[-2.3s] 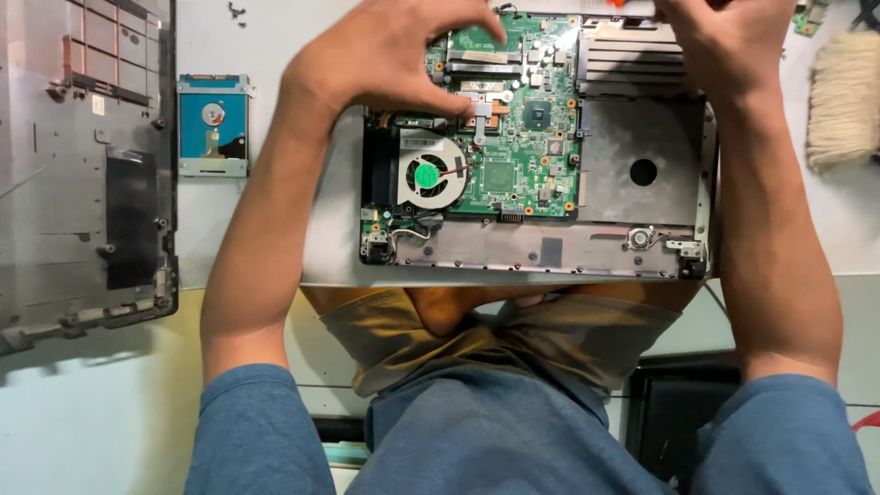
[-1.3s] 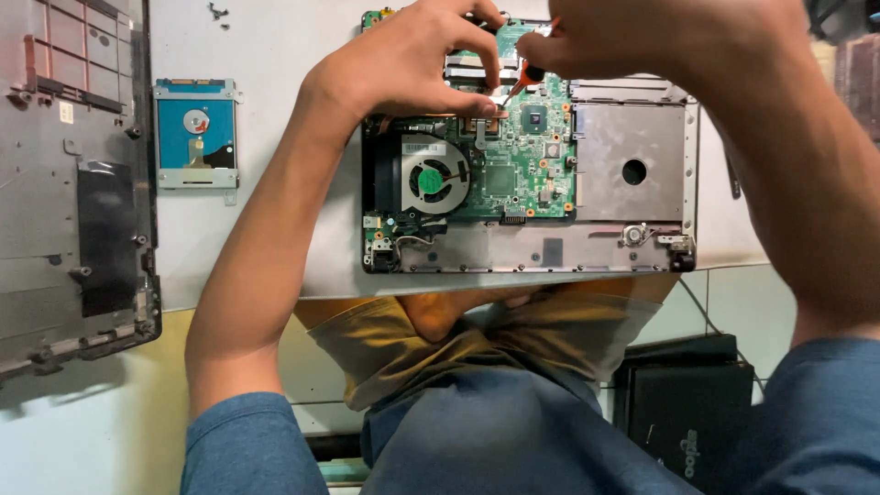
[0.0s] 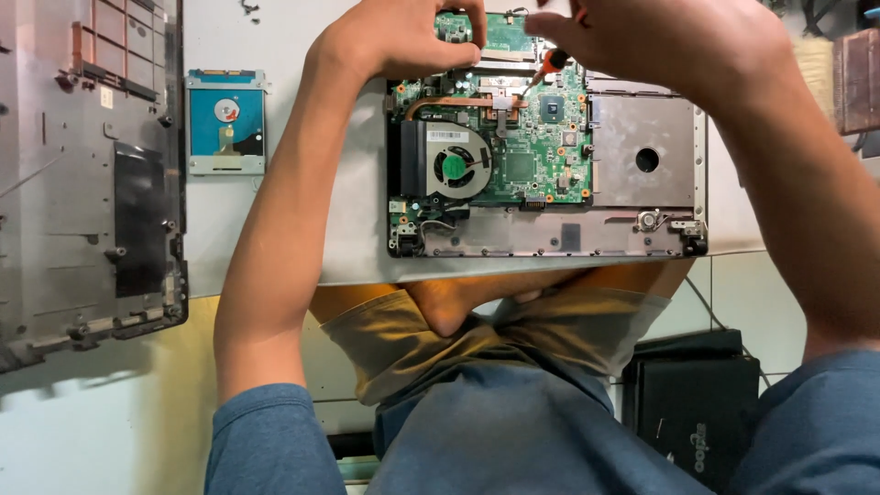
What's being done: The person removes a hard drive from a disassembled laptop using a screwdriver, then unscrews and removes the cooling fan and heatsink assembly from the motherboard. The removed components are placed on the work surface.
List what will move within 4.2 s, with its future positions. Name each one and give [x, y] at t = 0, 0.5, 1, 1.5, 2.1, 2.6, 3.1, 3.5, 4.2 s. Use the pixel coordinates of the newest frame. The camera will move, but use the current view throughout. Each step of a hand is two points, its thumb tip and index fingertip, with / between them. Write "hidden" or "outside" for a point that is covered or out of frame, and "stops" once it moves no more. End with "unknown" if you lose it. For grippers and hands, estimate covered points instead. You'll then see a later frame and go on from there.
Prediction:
orange and black screwdriver: hidden hidden [565, 45] [553, 101] [575, 97] [559, 117] hidden hidden hidden
left hand: [470, 57]/[476, 48] [484, 59]/[482, 47] [506, 69]/[496, 56] [512, 100]/[504, 84] [521, 106]/[512, 95] [521, 102]/[514, 95] [514, 107]/[520, 83] [507, 102]/[502, 91] [512, 98]/[503, 90]

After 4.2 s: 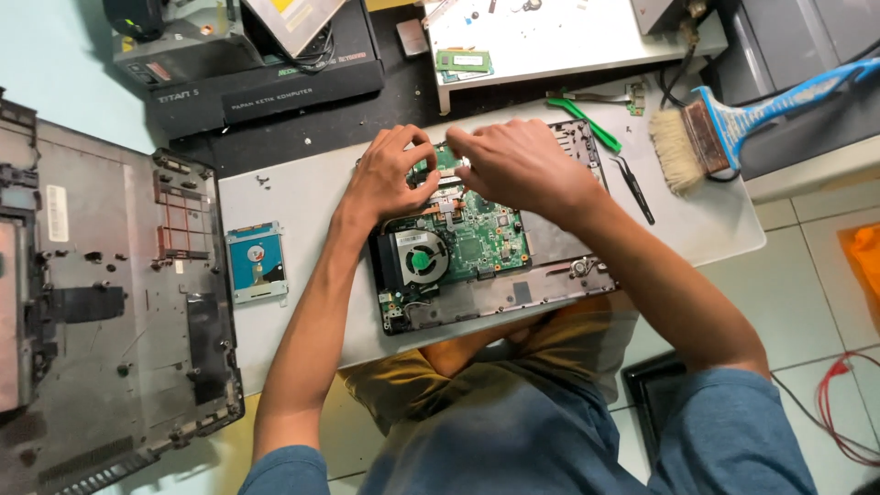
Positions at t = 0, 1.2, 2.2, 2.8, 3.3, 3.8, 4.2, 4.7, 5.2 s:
orange and black screwdriver: hidden [470, 248] [498, 197] [461, 180] [438, 177] [441, 176] [443, 165] stops
left hand: [438, 173]/[429, 169] [443, 170]/[438, 167] [436, 172]/[433, 161] [440, 200]/[441, 169] [438, 199]/[431, 164] [433, 186]/[432, 168] stops
right hand: [456, 171]/[465, 155] [452, 259]/[479, 222] [472, 207]/[503, 192] [438, 198]/[463, 173] [428, 186]/[417, 181] [457, 177]/[424, 163] [416, 183]/[446, 154] [423, 186]/[429, 156] [448, 182]/[427, 164]

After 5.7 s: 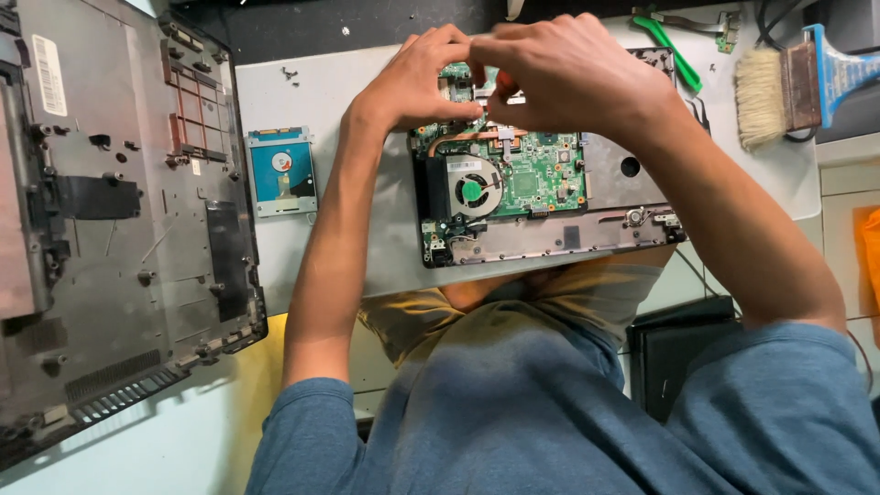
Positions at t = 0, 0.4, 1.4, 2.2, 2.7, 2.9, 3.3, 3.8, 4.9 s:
orange and black screwdriver: [503, 85] [498, 86] [539, 108] hidden hidden hidden [527, 132] [513, 140] [526, 129]
right hand: [490, 103]/[484, 80] [484, 100]/[500, 77] [528, 124]/[536, 106] [508, 137]/[557, 140] [542, 117]/[552, 142] [495, 115]/[508, 155] [490, 123]/[507, 110] [494, 134]/[528, 123] [507, 138]/[521, 116]

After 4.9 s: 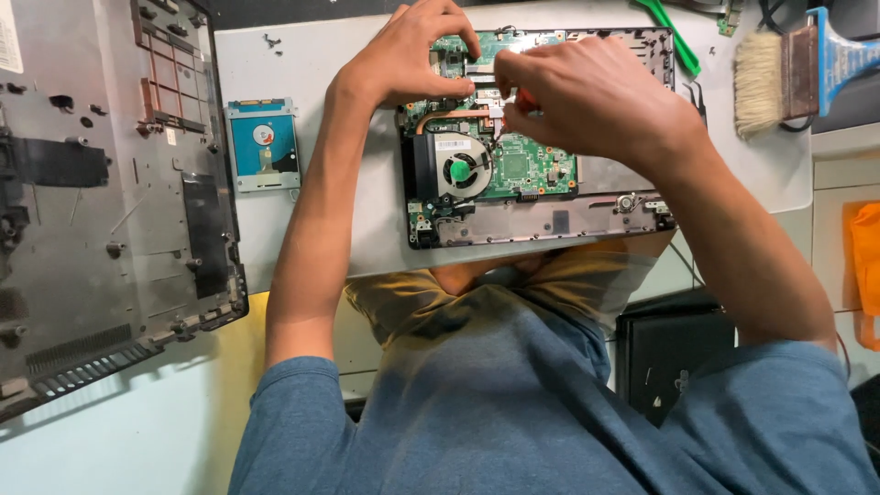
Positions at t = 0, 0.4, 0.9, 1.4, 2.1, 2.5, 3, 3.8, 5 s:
orange and black screwdriver: [524, 102] [525, 96] [515, 94] [524, 102] [593, 58] [585, 61] [535, 69] [505, 59] [519, 38]
left hand: [467, 86]/[473, 60] [468, 87]/[475, 59] [469, 84]/[472, 62] [475, 108]/[459, 110] [478, 116]/[466, 110] [483, 123]/[468, 114] [433, 116]/[430, 112] [431, 124]/[427, 127] [475, 205]/[472, 119]
right hand: [503, 111]/[519, 88] [495, 112]/[532, 73] [499, 108]/[516, 79] [520, 106]/[515, 83] [562, 70]/[579, 53] [563, 70]/[576, 55] [515, 75]/[523, 60] [470, 64]/[534, 50] [527, 55]/[514, 34]

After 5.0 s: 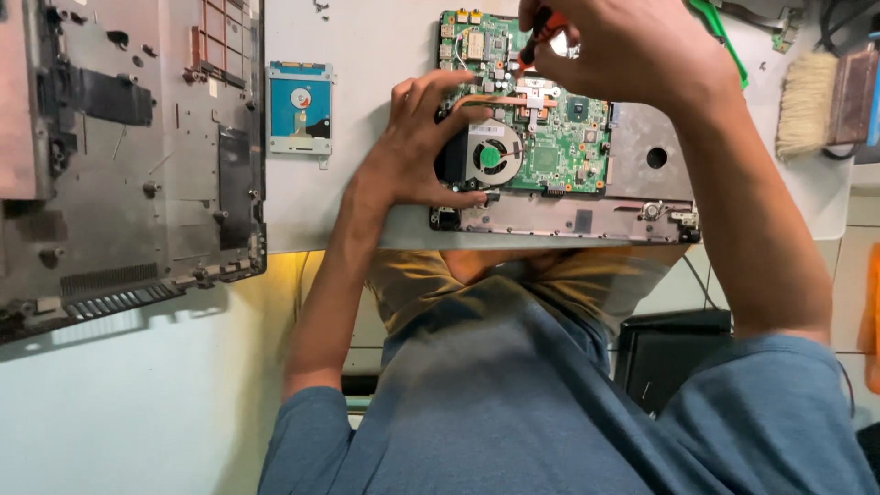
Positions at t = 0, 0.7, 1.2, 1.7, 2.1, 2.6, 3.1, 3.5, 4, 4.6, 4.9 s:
orange and black screwdriver: [546, 30] [550, 55] [553, 72] [597, 54] [598, 99] [620, 133] [598, 146] [600, 153] [522, 157] [479, 50] [463, 54]
left hand: [481, 197]/[489, 109] [485, 203]/[488, 123] [456, 146]/[455, 103] [460, 142]/[455, 104] [464, 158]/[457, 105] [482, 197]/[486, 109] [475, 190]/[469, 118] [445, 169]/[438, 95] [419, 161]/[427, 120] [449, 158]/[436, 123] [452, 161]/[437, 123]

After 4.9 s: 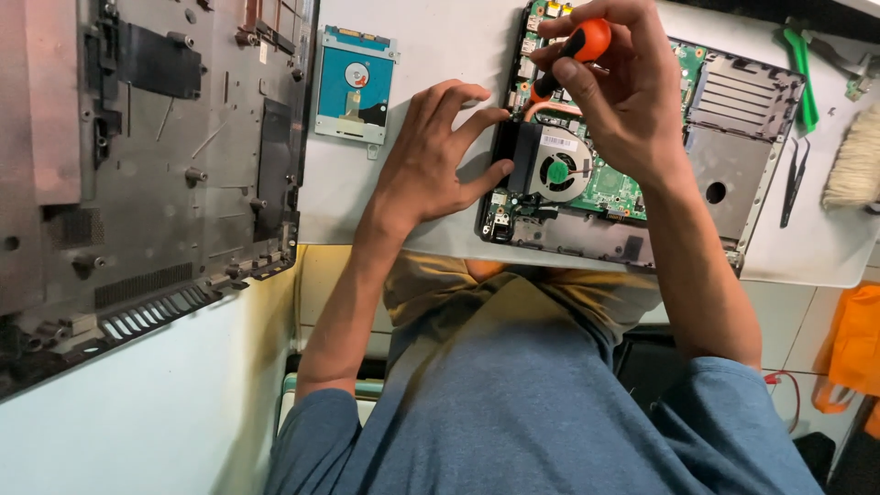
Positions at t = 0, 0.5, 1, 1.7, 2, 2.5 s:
orange and black screwdriver: [575, 52] [546, 86] [533, 96] [538, 75] [543, 67] [543, 45]
left hand: [512, 164]/[502, 118] [507, 154]/[499, 115] [511, 153]/[504, 113] [509, 149]/[504, 112] [508, 146]/[502, 109] [503, 145]/[499, 108]
right hand: [561, 60]/[577, 25] [536, 81]/[594, 105] [500, 64]/[517, 46] [530, 60]/[559, 42] [532, 59]/[554, 37] [524, 56]/[550, 35]

